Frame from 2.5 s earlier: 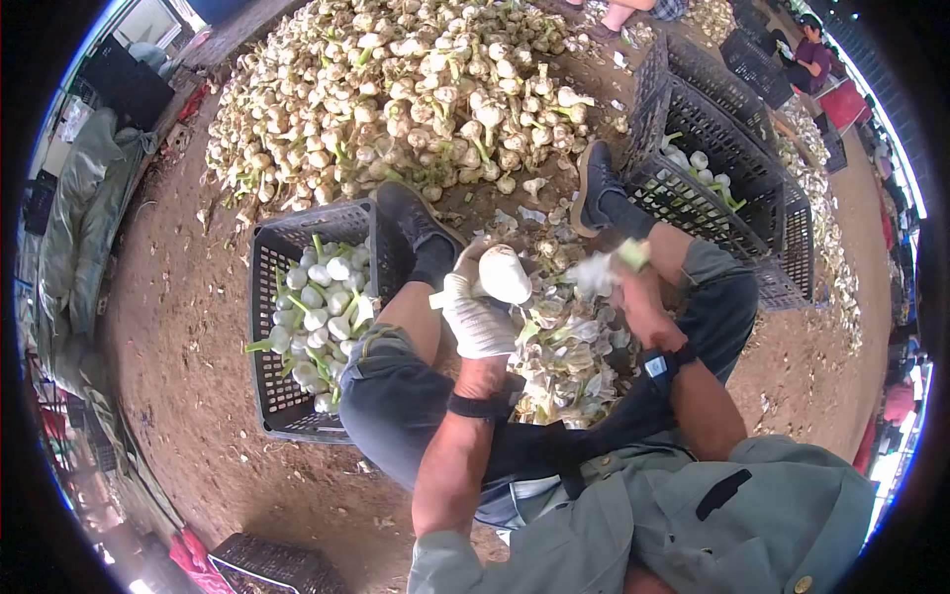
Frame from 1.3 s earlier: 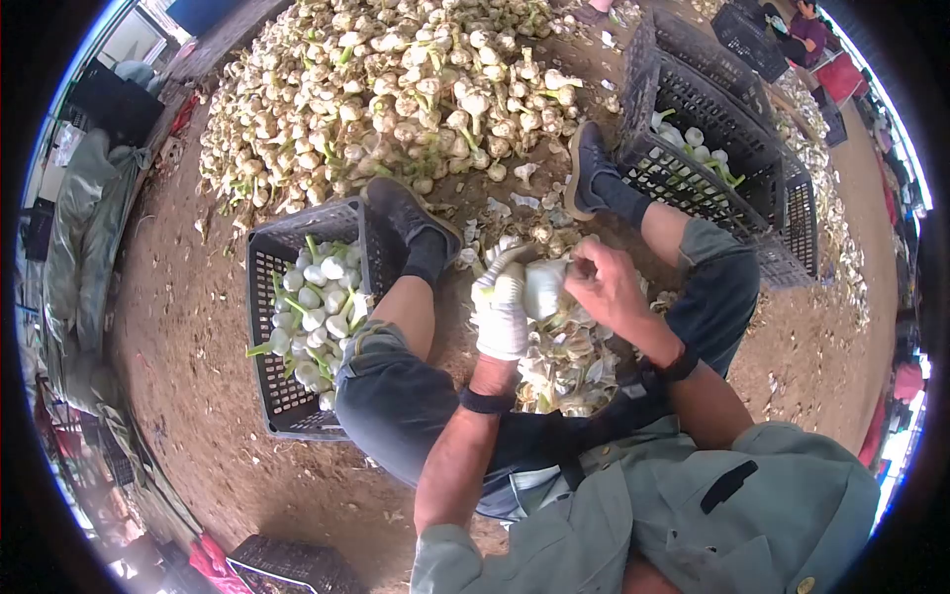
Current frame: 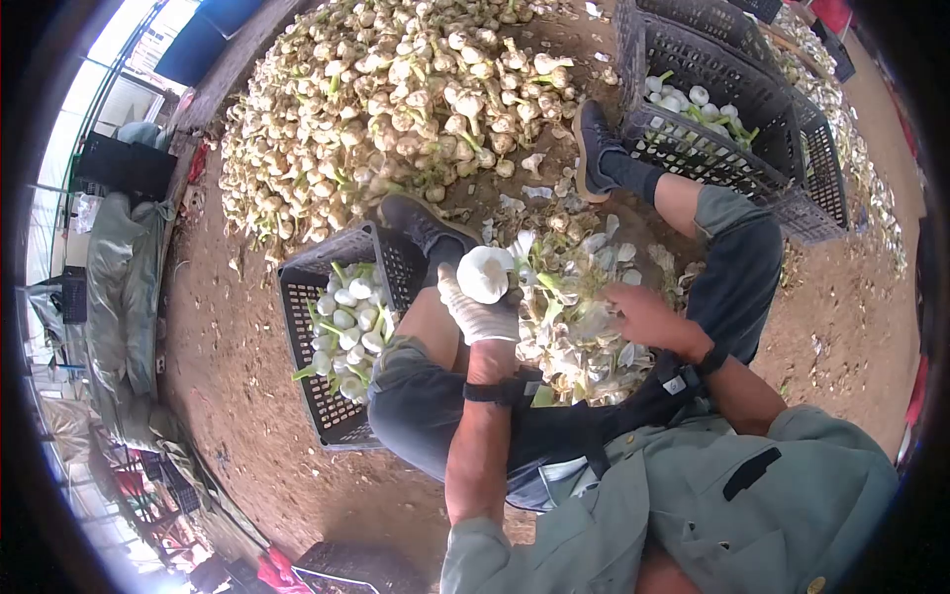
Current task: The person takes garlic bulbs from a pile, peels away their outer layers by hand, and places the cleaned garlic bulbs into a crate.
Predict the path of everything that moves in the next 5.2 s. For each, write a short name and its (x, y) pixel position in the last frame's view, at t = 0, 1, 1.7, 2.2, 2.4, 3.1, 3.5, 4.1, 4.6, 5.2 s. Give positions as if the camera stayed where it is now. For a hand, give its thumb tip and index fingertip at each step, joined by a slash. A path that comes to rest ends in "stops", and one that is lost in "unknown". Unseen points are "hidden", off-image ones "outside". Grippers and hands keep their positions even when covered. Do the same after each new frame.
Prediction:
large white garlic bulb: (484, 273) (646, 119) hidden hidden hidden hidden hidden hidden hidden hidden
garlic bulb with long stem: hidden hidden hidden (584, 242) (576, 235) (563, 255) stops
left hand: (436, 264)/(481, 249) (636, 125)/(622, 118) (437, 193)/(454, 192) (524, 225)/(521, 217) (588, 254)/(574, 225) (591, 266)/(555, 240) (575, 263)/(558, 239) (580, 259)/(552, 237) (583, 266)/(557, 243) (575, 264)/(549, 228)
right hand: (604, 308)/(603, 291) (586, 313)/(583, 321) (562, 225)/(544, 212) (589, 229)/(585, 237) (588, 224)/(573, 225) (586, 245)/(597, 243) (587, 231)/(586, 238) (586, 232)/(585, 234) (587, 239)/(587, 239) (592, 240)/(592, 250)

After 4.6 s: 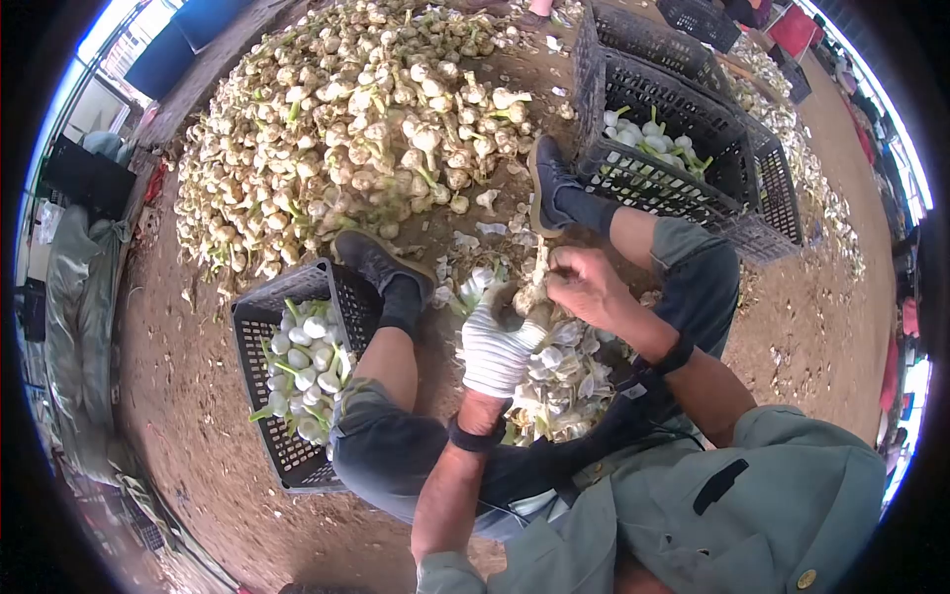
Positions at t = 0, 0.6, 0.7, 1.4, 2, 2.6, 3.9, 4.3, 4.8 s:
garlic bulb with long stem: (531, 301) (529, 302) (526, 311) (525, 310) (520, 310) (513, 314) (514, 320) (535, 307) (526, 308)
left hand: (546, 305)/(519, 282) (541, 307)/(512, 269) (517, 303)/(510, 269) (540, 306)/(482, 264) (506, 303)/(492, 263) (499, 280)/(509, 275) (488, 293)/(497, 276) (519, 300)/(524, 276) (492, 294)/(519, 293)
right hand: (550, 279)/(549, 278) (555, 280)/(556, 290) (551, 290)/(554, 298) (540, 281)/(542, 287) (540, 291)/(540, 312) (532, 310)/(525, 297) (532, 310)/(536, 299) (551, 278)/(552, 277) (542, 287)/(546, 279)

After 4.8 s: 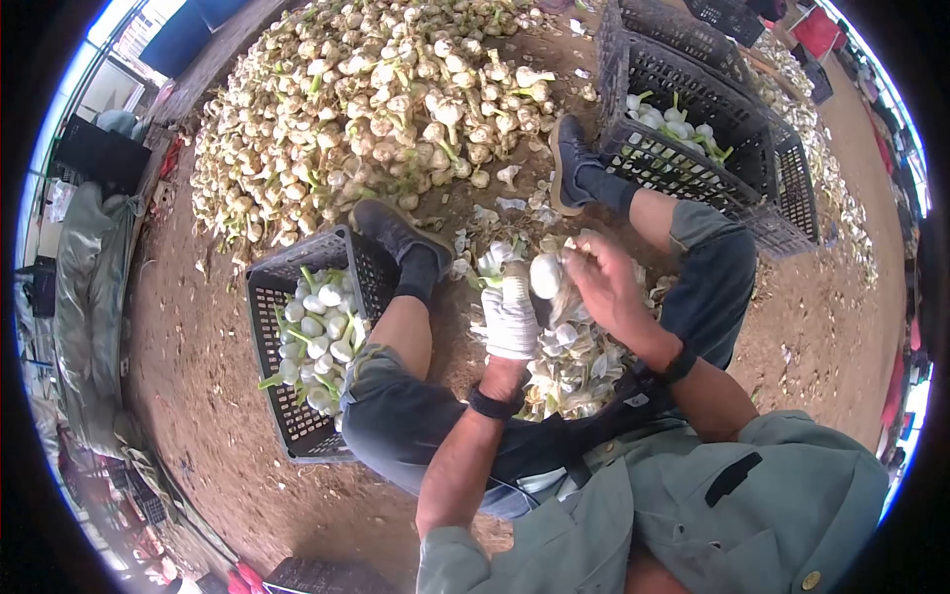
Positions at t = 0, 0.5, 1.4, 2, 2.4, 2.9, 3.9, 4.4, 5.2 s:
garlic bulb with long stem: (546, 276) (535, 267) (506, 283) hidden hidden hidden hidden hidden hidden
small garlic bulb with short stem: (508, 175) (508, 175) (508, 175) (508, 175) (508, 175) (500, 196) (515, 262) (515, 262) (517, 280)
left hand: (513, 260)/(539, 263) (514, 255)/(520, 247) (483, 273)/(486, 244) (345, 278)/(369, 250) (378, 255)/(405, 234) (450, 232)/(445, 225) (536, 281)/(490, 249) (535, 273)/(491, 250) (492, 262)/(528, 261)
right hand: (563, 256)/(567, 249) (580, 255)/(578, 258) (539, 263)/(545, 264) (537, 270)/(540, 271) (505, 182)/(514, 169) (509, 199)/(501, 202) (535, 256)/(540, 251) (533, 250)/(530, 251) (561, 253)/(553, 275)

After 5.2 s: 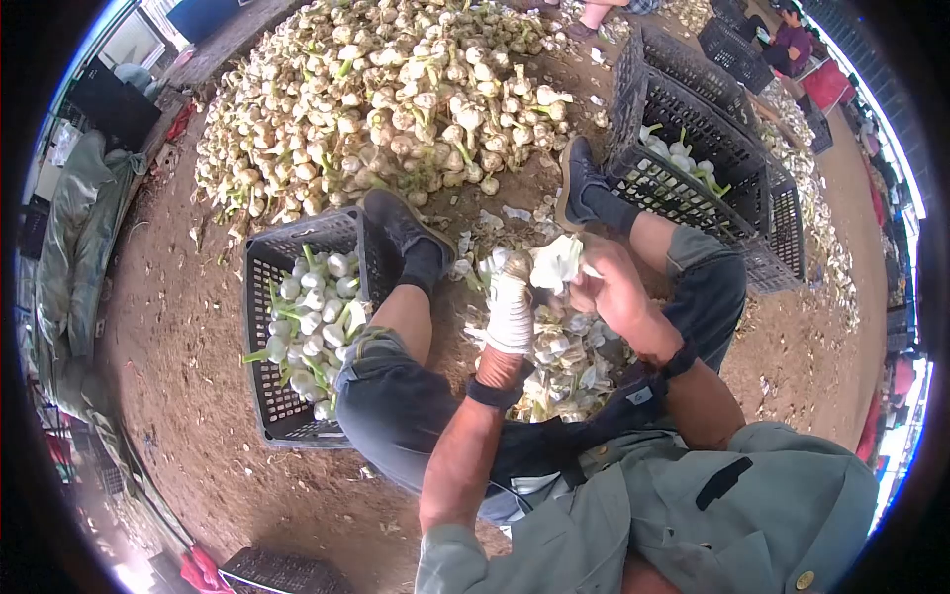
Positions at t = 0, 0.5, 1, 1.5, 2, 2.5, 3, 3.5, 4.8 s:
small garlic bulb with short stem: (540, 267) (539, 276) (549, 260) (509, 286) (542, 304) (542, 308) (540, 308) (532, 290) hidden
left hand: (518, 249)/(549, 254) (504, 243)/(561, 269) (551, 251)/(536, 230) (491, 253)/(498, 234) (530, 278)/(541, 243) (515, 263)/(540, 245) (500, 255)/(530, 241) (516, 249)/(517, 236) (310, 291)/(343, 246)
right hand: (584, 247)/(574, 267) (568, 256)/(559, 269) (556, 270)/(563, 266) (571, 295)/(563, 272) (548, 306)/(559, 310) (558, 311)/(565, 322) (556, 306)/(569, 316) (566, 275)/(575, 289) (516, 263)/(529, 266)

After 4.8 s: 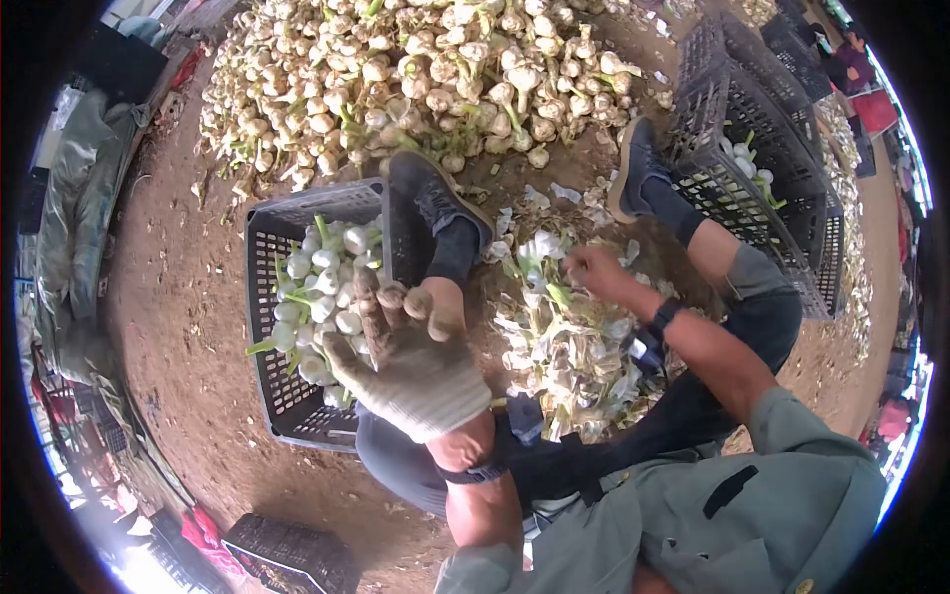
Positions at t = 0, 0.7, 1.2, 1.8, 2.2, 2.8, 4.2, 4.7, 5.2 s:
round garlic bulb: (539, 156) (553, 191) (662, 329) (581, 314) (555, 308) (605, 334) (638, 342) (604, 364) (637, 371)
left hand: (324, 335)/(370, 274) (502, 241)/(500, 226) (649, 313)/(637, 275) (545, 279)/(570, 276) (497, 282)/(567, 273) (555, 285)/(603, 286) (646, 327)/(638, 304) (602, 337)/(600, 268) (647, 365)/(633, 260)
right hand: (567, 263)/(580, 267) (564, 179)/(577, 191) (695, 280)/(686, 260) (637, 368)/(653, 368) (641, 374)/(648, 362) (642, 314)/(636, 324) (661, 323)/(653, 327) (649, 358)/(655, 348) (639, 372)/(637, 349)

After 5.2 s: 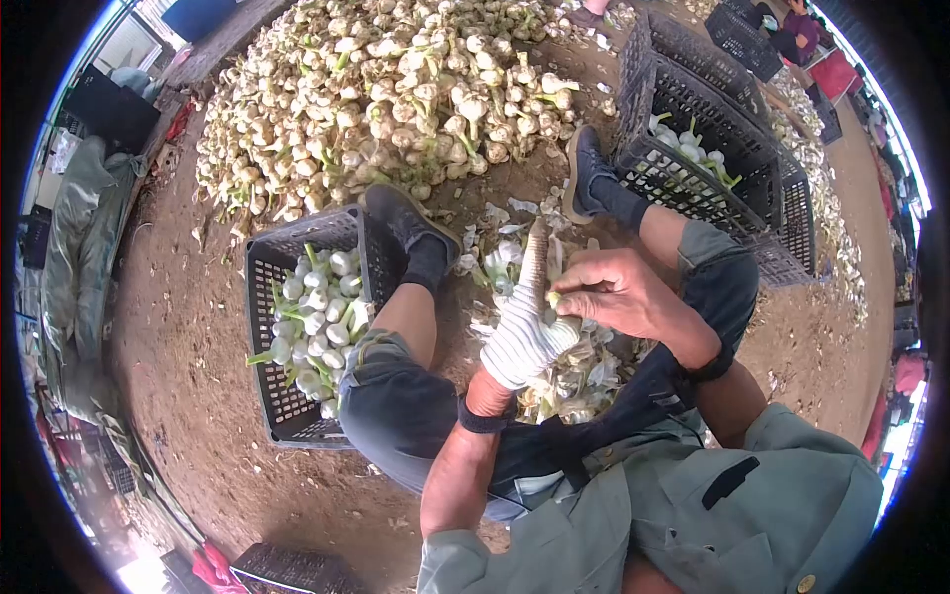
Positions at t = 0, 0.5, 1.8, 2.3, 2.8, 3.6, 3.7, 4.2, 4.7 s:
round garlic bulb: (552, 303) (559, 302) (566, 284) (576, 285) (587, 299) (585, 304) (579, 300) (576, 307) (522, 280)
left hand: (572, 306)/(537, 218) (566, 299)/(545, 227) (576, 276)/(569, 259) (596, 288)/(587, 259) (599, 324)/(575, 248) (603, 328)/(560, 235) (596, 319)/(545, 232) (589, 327)/(549, 237) (521, 303)/(492, 219)
right hand: (558, 307)/(554, 289) (572, 265)/(568, 281) (573, 279)/(571, 282) (615, 256)/(603, 263) (621, 234)/(619, 243) (608, 301)/(606, 292) (604, 307)/(596, 277) (599, 251)/(604, 247) (528, 266)/(514, 236)

